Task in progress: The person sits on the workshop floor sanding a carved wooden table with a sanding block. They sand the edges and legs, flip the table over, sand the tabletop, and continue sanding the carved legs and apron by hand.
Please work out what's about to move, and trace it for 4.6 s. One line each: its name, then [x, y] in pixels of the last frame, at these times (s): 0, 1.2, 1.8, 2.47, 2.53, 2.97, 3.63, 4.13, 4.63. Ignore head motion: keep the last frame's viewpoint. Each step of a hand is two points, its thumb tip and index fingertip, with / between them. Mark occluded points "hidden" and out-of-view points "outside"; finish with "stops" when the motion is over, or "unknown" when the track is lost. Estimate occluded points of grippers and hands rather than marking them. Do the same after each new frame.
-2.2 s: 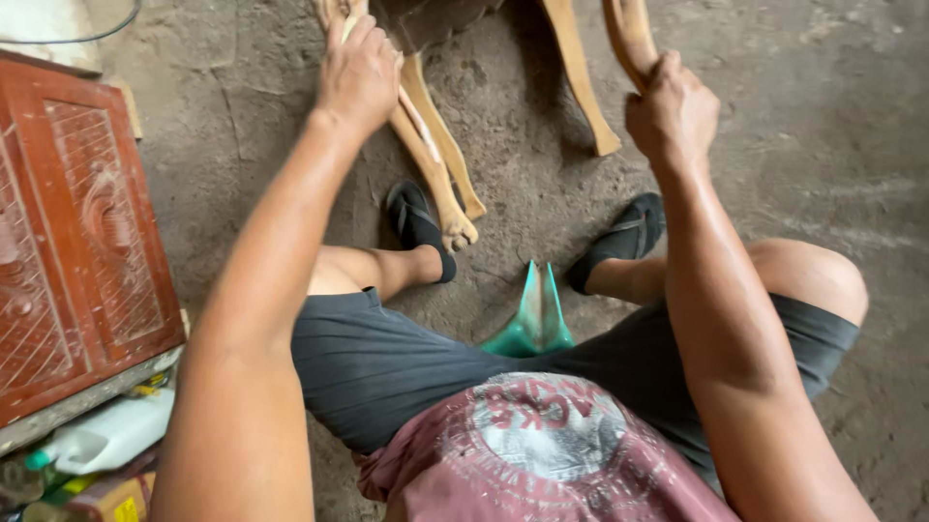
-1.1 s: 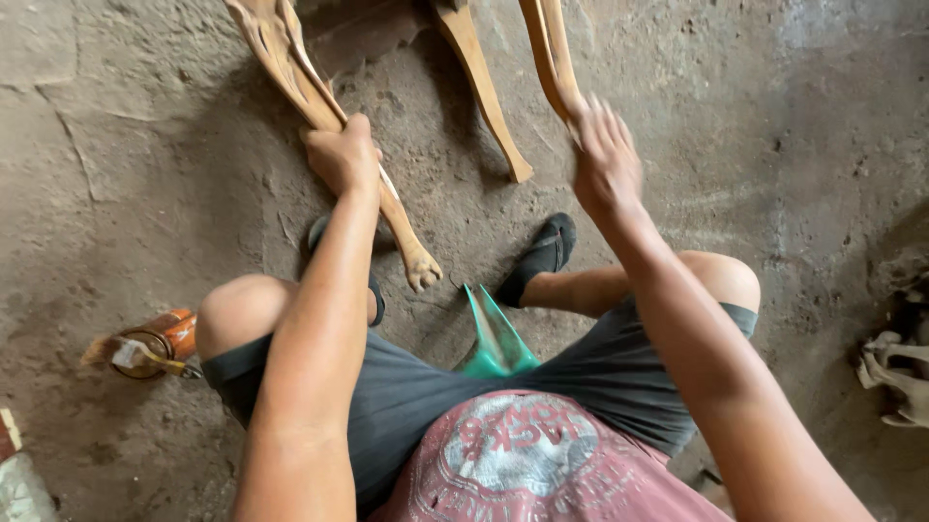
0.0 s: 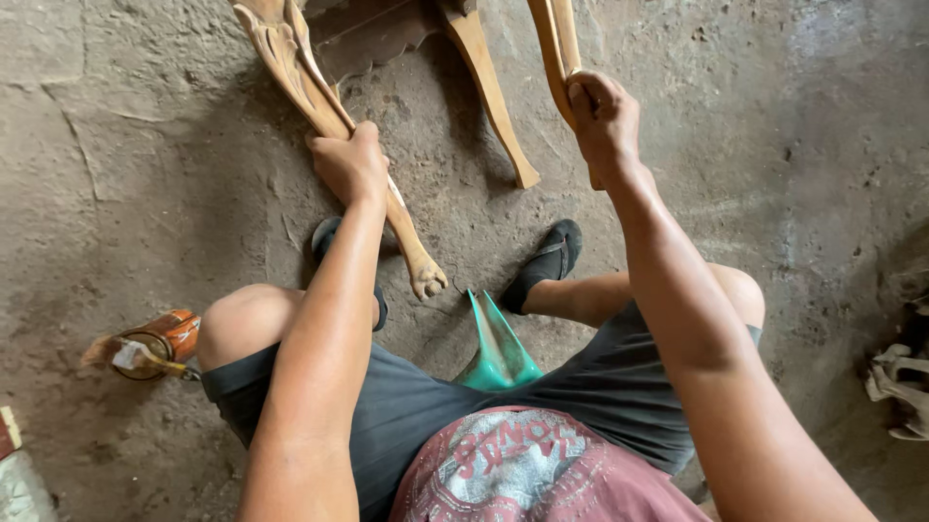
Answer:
carved wooden table: [399, 32] [405, 39] [403, 37] [394, 19] [400, 28] [388, 11] outside [390, 13] [398, 3]
dark brown sanding pad: [584, 96] [614, 65] [588, 77] [578, 77] [573, 44] hidden hidden outside hidden
right hand: [581, 96]/[580, 83] [595, 70]/[598, 76] [580, 67]/[590, 79] [572, 48]/[575, 60] [573, 38]/[574, 51] outside outside outside outside

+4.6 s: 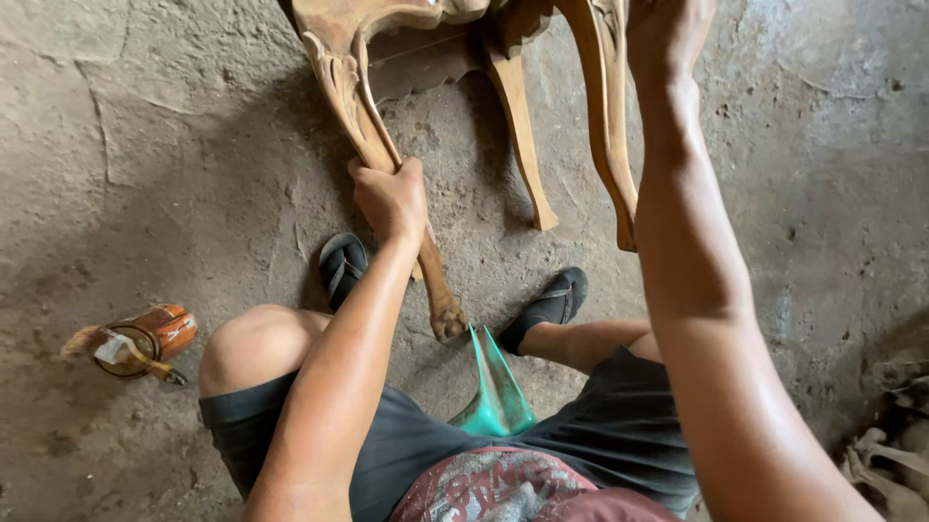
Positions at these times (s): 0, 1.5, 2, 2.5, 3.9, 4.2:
carved wooden table: [457, 51] [445, 51] [447, 46] [447, 40] [452, 28] [455, 15]
right hand: outside outside/[620, 4] unknown

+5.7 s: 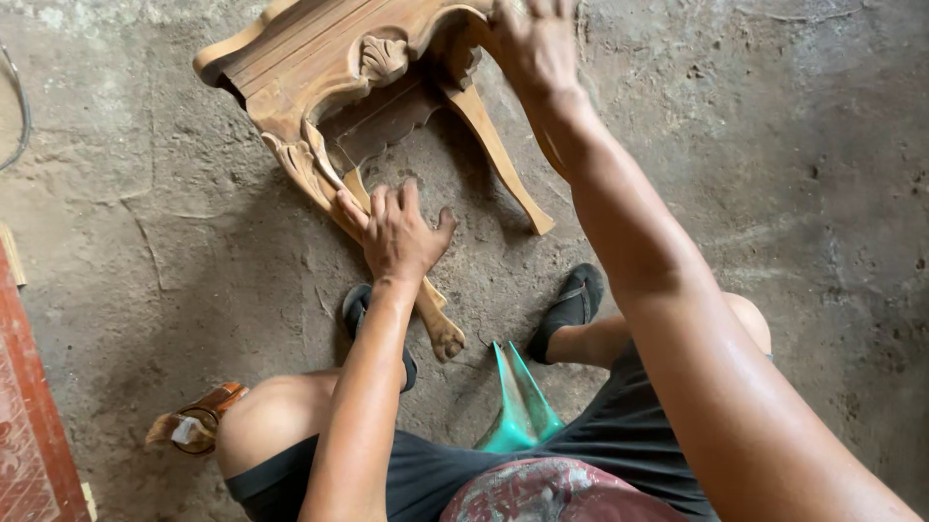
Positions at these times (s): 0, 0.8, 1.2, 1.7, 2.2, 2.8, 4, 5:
carved wooden table: [385, 94] [381, 114] [389, 119] [393, 129] [407, 125] [404, 136] [394, 133] [387, 132]
dark brown sanding pad: hidden [651, 199] [658, 201] [665, 217] [635, 226] [625, 238] [602, 202] [584, 133]
left hand: [445, 213]/[409, 182] [439, 200]/[413, 183] [430, 205]/[405, 189] [423, 209]/[396, 197] [417, 215]/[394, 196] [421, 213]/[396, 193] [431, 204]/[406, 193] [435, 204]/[409, 194]
right hand: [537, 22]/outside [641, 219]/[631, 202] [647, 207]/[656, 190] [671, 212]/[678, 208] [610, 210]/[624, 220] [615, 219]/[629, 225] [603, 195]/[611, 187] [575, 150]/[601, 148]

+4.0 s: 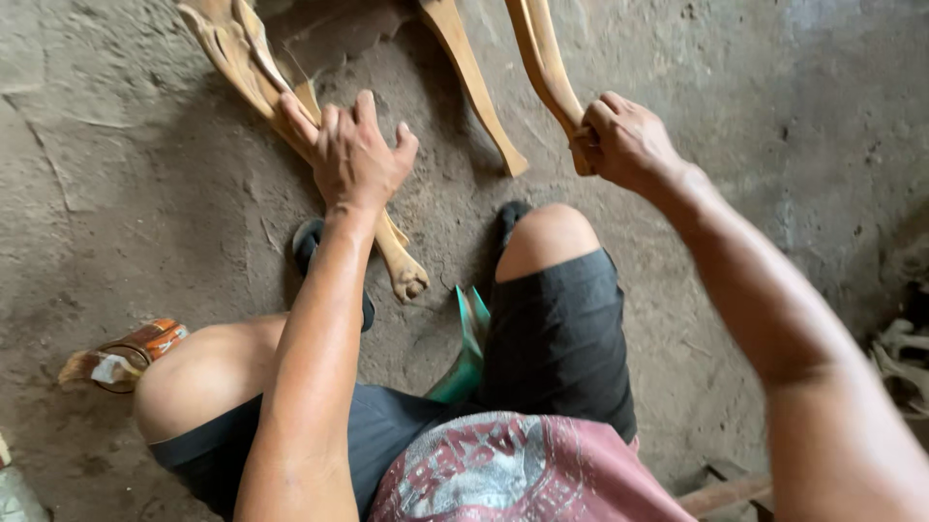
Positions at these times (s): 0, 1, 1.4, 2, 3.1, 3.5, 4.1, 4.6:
carved wooden table: [356, 22] [347, 20] [351, 5] [385, 20] [378, 61] [353, 8] outside outside
dark brown sanding pad: [586, 139] [574, 59] [573, 59] [675, 164] [599, 90] [563, 56] [427, 40] outside
left hand: [398, 125]/[369, 110] [403, 126]/[372, 112] [398, 127]/[371, 114] [468, 199]/[446, 160] [346, 151]/[355, 163] [204, 7]/[242, 27] outside/[306, 8] outside
right hand: [588, 131]/[597, 123] [561, 79]/[591, 79] [553, 72]/[576, 73] [678, 165]/[688, 154] [697, 124]/[702, 91] [562, 94]/[553, 54] [426, 69]/[430, 46] outside

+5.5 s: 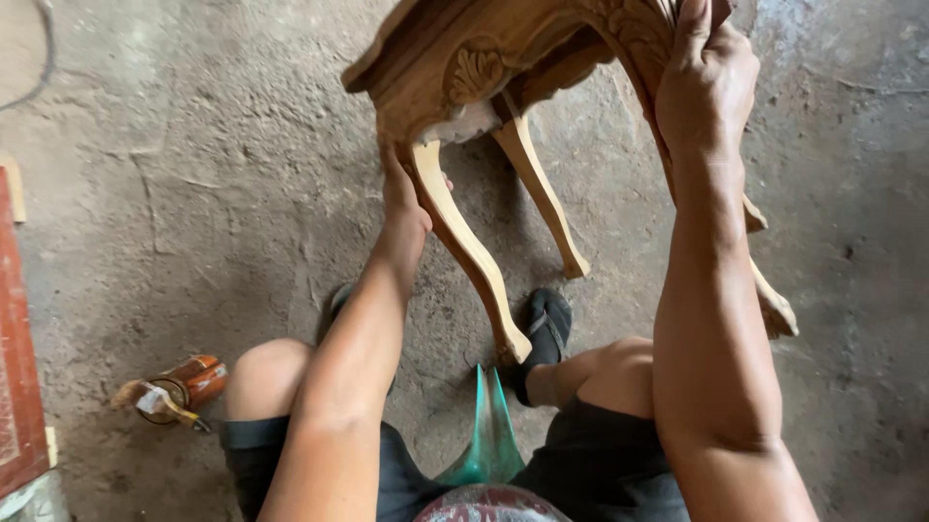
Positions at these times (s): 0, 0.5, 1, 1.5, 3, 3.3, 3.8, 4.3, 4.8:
carved wooden table: [530, 65] [468, 17] outside [423, 9] [318, 126] [311, 103] [318, 113] [331, 116] [321, 100]
dark brown sanding pad: [714, 15] outside [623, 42] outside hidden hidden [461, 162] stops
left hand: [384, 139]/[431, 146] [292, 101]/[353, 114] [205, 114]/[246, 87] [256, 176]/[289, 160] [332, 135]/[248, 65] [338, 137]/[259, 65] [352, 129]/[274, 58] [351, 119]/[272, 50] [356, 126]/[274, 56]
right hand: outside/[680, 32] outside/[693, 26] [647, 39]/[606, 22] outside [467, 148]/[447, 126] [476, 143]/[457, 112] [495, 128]/[464, 95] [493, 137]/[468, 117] [500, 122]/[468, 91]

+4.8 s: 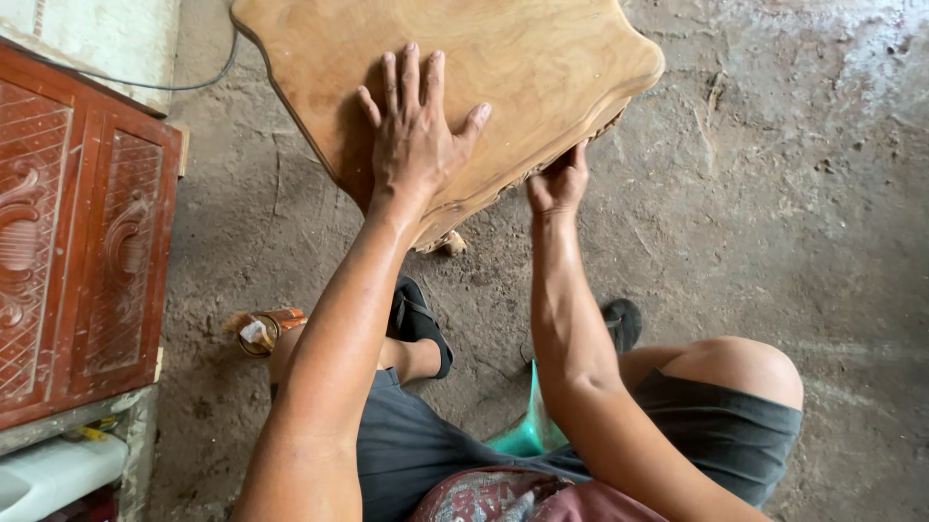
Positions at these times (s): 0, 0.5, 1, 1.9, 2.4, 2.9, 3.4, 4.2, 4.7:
carved wooden table: [457, 90] [453, 91] [460, 105] [467, 111] [478, 118] [476, 100] [467, 94] [572, 149] [580, 151]
dark brown sanding pad: [557, 162] [558, 173] [538, 180] [498, 223] [487, 217] [476, 199] [594, 231] [741, 213] [698, 185]
left hand: [484, 108]/[432, 51] [486, 109]/[434, 52] [488, 108]/[433, 50] [496, 107]/[439, 40] [498, 99]/[442, 42] [468, 45]/[408, 3] [369, 141]/[378, 160] [601, 240]/[588, 243] [454, 189]/[436, 212]
right hand: [596, 127]/[571, 100] [582, 144]/[564, 132] [557, 149]/[544, 136] [531, 193]/[511, 175] [503, 201]/[481, 184] [490, 203]/[490, 204] [596, 217]/[595, 212] [740, 215]/[739, 197] [696, 189]/[709, 162]

